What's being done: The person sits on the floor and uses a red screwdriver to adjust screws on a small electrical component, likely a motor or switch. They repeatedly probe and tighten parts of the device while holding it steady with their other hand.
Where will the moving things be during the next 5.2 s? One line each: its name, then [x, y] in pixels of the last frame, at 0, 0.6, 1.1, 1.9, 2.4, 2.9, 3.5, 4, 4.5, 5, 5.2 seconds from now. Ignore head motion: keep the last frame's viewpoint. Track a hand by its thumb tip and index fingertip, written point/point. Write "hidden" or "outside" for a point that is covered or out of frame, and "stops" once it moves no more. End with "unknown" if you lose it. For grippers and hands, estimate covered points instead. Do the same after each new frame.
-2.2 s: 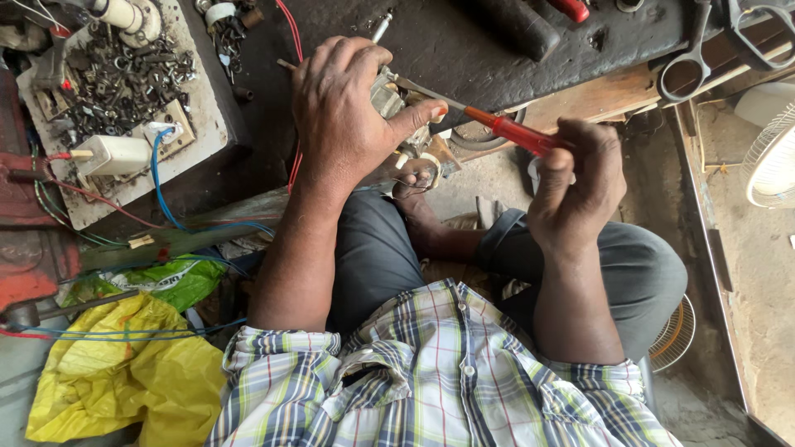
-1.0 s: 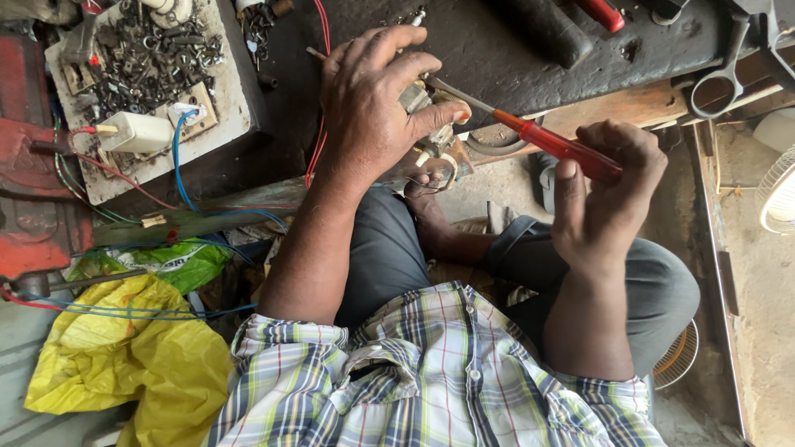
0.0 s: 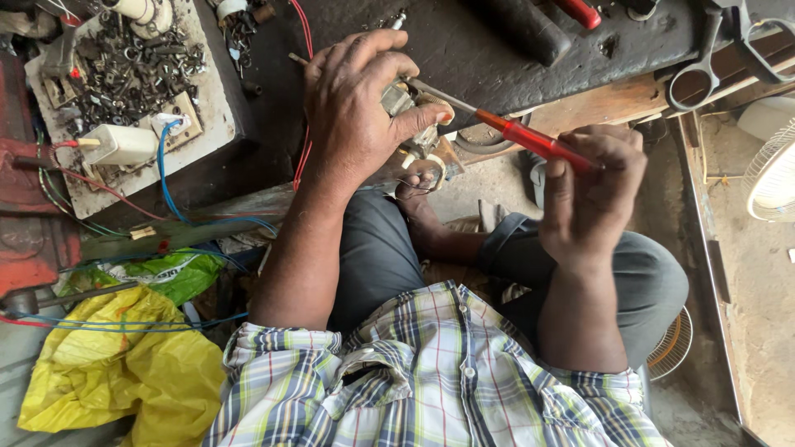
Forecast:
right hand: [554, 155]/[581, 144] [557, 148]/[574, 130] [545, 149]/[591, 118] [572, 153]/[581, 135] [540, 163]/[592, 126] [548, 171]/[584, 150] [560, 159]/[586, 149] [560, 157]/[577, 141] [538, 159]/[578, 131] [547, 160]/[590, 137] [554, 148]/[592, 120]

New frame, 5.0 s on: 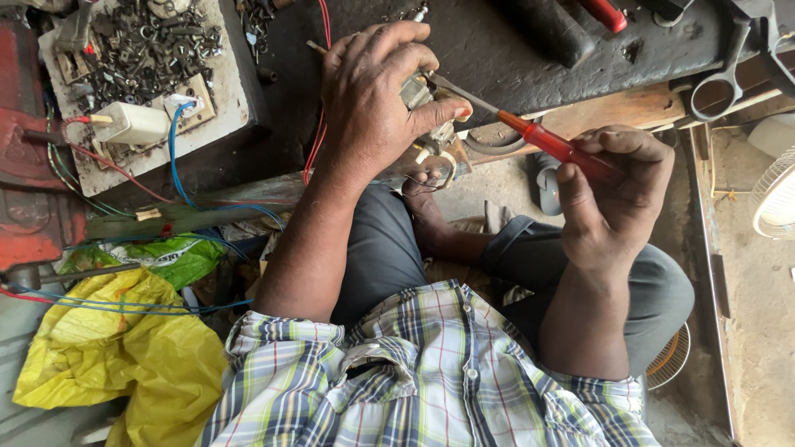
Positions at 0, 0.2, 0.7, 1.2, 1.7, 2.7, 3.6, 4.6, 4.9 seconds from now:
red-handled screwdriver: [525, 129] [526, 129] [527, 130] [518, 131] [518, 126] [397, 29] stops
small metal fan motor: [419, 98] [419, 99] [418, 99] [417, 94] [406, 94] [371, 114] [391, 104] [402, 104] [398, 105]
left hand: [466, 116]/[428, 67] [468, 115]/[431, 63] [466, 113]/[426, 70] [462, 112]/[420, 70] [455, 114]/[417, 73] [406, 141]/[365, 68] [401, 135]/[348, 63] stops
right hand: [567, 163]/[613, 142] [575, 151]/[615, 126] [569, 164]/[612, 146] [571, 165]/[597, 154] [589, 156]/[589, 134] [467, 72]/[456, 49] [430, 73]/[444, 79] [434, 60]/[450, 72] [430, 66]/[437, 77]

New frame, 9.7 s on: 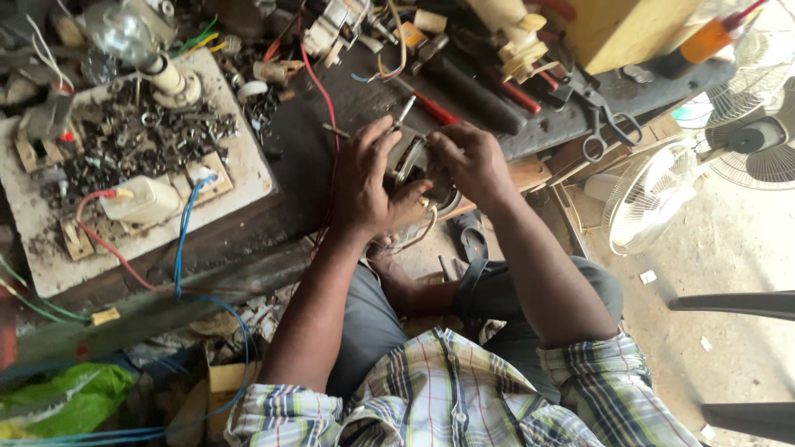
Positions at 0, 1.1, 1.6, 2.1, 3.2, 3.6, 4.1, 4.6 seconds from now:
red-handled screwdriver: [429, 106] [429, 106] [429, 106] [429, 106] [429, 106] [429, 116] [517, 222] [487, 243]
small metal fan motor: [416, 165] [418, 166] [415, 161] [410, 152] [404, 163] [414, 167] [434, 170] [442, 170]
left hand: [431, 185]/[394, 129] [432, 188]/[395, 133] [435, 182]/[397, 129] [429, 176]/[390, 122] [427, 199]/[380, 128] [442, 204]/[381, 119] [455, 198]/[410, 129] [460, 208]/[421, 128]
right hand: [435, 137]/[436, 143] [434, 141]/[432, 147] [444, 146]/[443, 139] [475, 148]/[480, 142] [432, 119]/[426, 99] [439, 142]/[440, 122] [535, 256]/[535, 232] [507, 272]/[510, 245]

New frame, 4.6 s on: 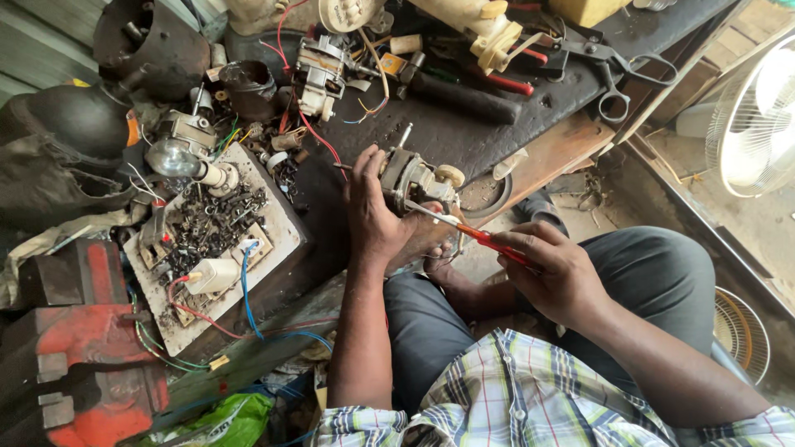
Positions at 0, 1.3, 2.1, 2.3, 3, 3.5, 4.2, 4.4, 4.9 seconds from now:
red-handled screwdriver: [482, 237] [481, 235] [484, 220] [482, 216] [475, 177] [468, 186] stops
small metal fan motor: [411, 180] [410, 183] [412, 181] [413, 182] [397, 172] [392, 169] [386, 167] stops
left hand: [443, 210]/[378, 150] [441, 208]/[378, 153] [442, 210]/[377, 150] [444, 212]/[376, 151] [432, 189]/[361, 149] [425, 189]/[353, 148] stops
right hand: [506, 264]/[496, 236] [502, 257]/[489, 237] [493, 235]/[491, 215] [497, 236]/[485, 207] [527, 157]/[530, 158] [514, 185]/[513, 179] [515, 187]/[520, 168] [511, 201]/[522, 174] [516, 192]/[526, 169]

